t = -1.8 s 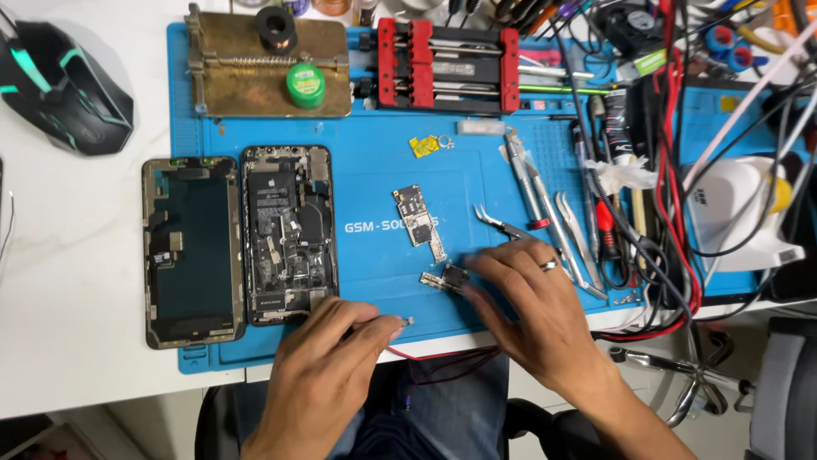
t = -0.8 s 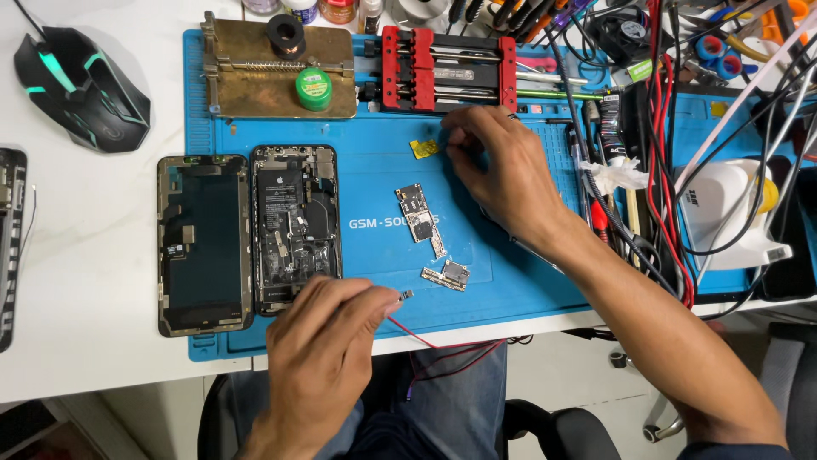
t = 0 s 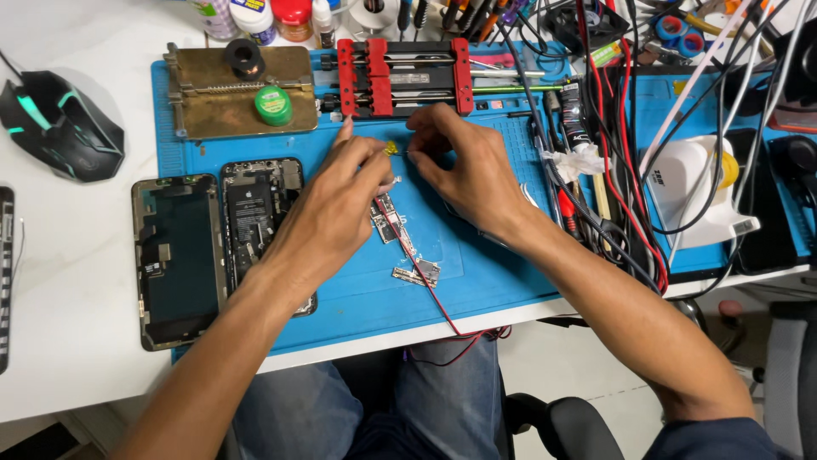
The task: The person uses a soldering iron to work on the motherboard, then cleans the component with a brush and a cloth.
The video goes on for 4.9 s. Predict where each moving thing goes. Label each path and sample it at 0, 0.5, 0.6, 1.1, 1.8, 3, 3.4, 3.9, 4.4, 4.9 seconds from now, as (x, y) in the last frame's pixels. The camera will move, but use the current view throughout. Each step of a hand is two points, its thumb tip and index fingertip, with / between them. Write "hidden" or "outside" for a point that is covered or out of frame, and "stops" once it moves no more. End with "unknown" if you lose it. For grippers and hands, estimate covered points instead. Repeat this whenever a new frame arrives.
small connector with red and black wires: (393, 183) (390, 185) (389, 185) (389, 185) (404, 218) (397, 326) stops
silver SIM ejector pin: hidden hidden hidden hidden (446, 192) (421, 336) stops
left hand: (387, 189)/(387, 195) (385, 190)/(383, 197) (386, 190)/(382, 195) (387, 190)/(383, 195) (393, 234)/(394, 235) (395, 337)/(388, 335) stops
right hand: (416, 165)/(408, 135) (411, 163)/(401, 136) (411, 164)/(402, 138) (411, 164)/(405, 140) (460, 201)/(480, 171) (431, 358)/(453, 348) stops

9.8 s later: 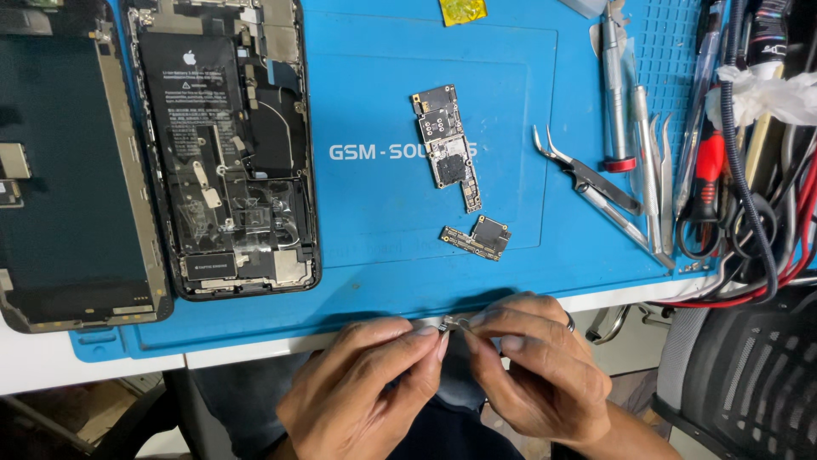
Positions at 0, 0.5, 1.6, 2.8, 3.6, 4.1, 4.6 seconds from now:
right hand: (471, 346)/(517, 352) (469, 351)/(514, 354) (471, 347)/(521, 356) (465, 349)/(513, 358) (468, 350)/(515, 363) (470, 352)/(517, 365) (473, 351)/(521, 368)

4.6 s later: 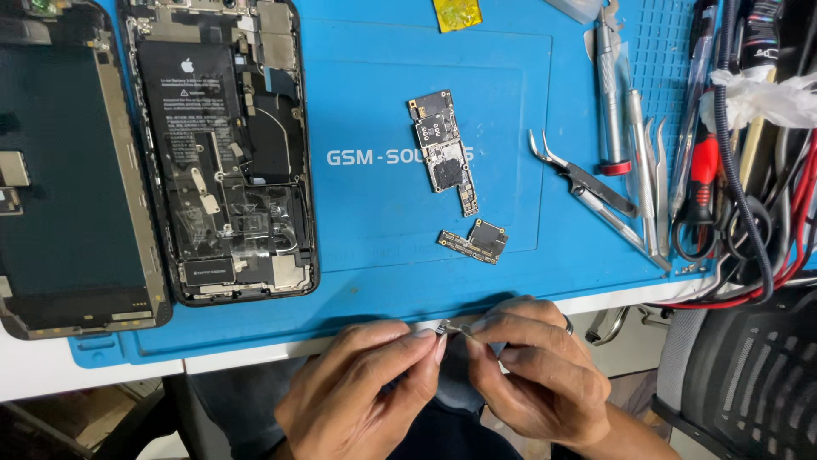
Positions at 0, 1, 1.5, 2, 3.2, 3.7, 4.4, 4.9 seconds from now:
small connector with red and black wires: (443, 328) (443, 328) (443, 329) (443, 388) outside (595, 410) (545, 334) (526, 317)
silver SIM ejector pin: (463, 328) (463, 326) (479, 318) (628, 106) (513, 27) stops
gray corded UV lamp: hidden hidden hidden hidden hidden hidden (652, 315) (626, 309)
left hand: (438, 339)/(430, 340) (438, 339)/(432, 340) (443, 342)/(430, 343) (439, 415)/(420, 416) outside (582, 436)/(575, 440) (533, 352)/(537, 348) (511, 332)/(522, 333)
right hand: (470, 354)/(518, 371) (471, 347)/(518, 361) (489, 339)/(538, 351) (645, 137)/(683, 124) outside unknown

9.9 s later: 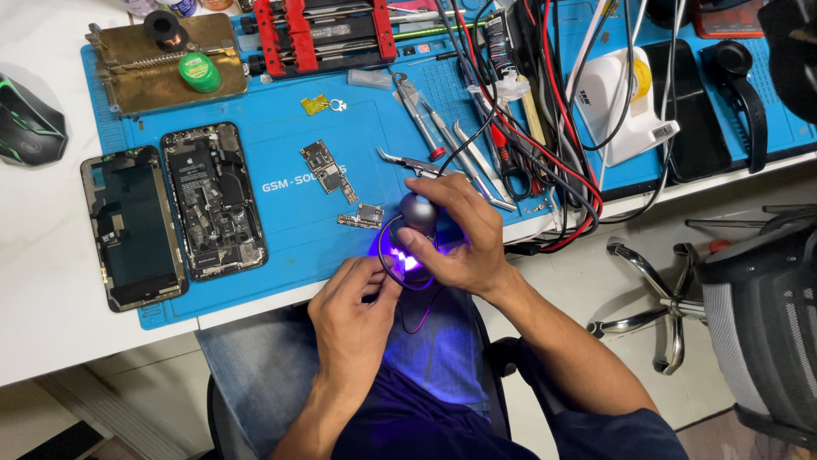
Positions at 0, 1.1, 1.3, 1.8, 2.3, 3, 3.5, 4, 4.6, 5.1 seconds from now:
small connector with red and black wires: (400, 266) (401, 261) (401, 261) (402, 259) (402, 260) (402, 261) (401, 262) (399, 261) (385, 369) (409, 383)
gray corded UV lamp: (415, 220) (429, 211) (426, 212) (430, 212) (430, 212) (424, 212) (421, 219) (416, 216) (440, 66) (425, 106)
left hand: (397, 275)/(394, 275) (395, 277)/(399, 273) (396, 276)/(398, 273) (397, 276)/(399, 271) (396, 276)/(398, 271) (397, 276)/(397, 272) (396, 278)/(397, 272) (395, 276)/(398, 275) (385, 388)/(368, 393) (408, 408)/(399, 407)
right hand: (402, 236)/(414, 191) (417, 224)/(427, 180) (414, 227)/(424, 183) (418, 226)/(430, 184) (419, 226)/(431, 184) (415, 226)/(427, 183) (412, 228)/(421, 188) (415, 216)/(423, 173) (432, 78)/(450, 32) (422, 403)/(415, 369)

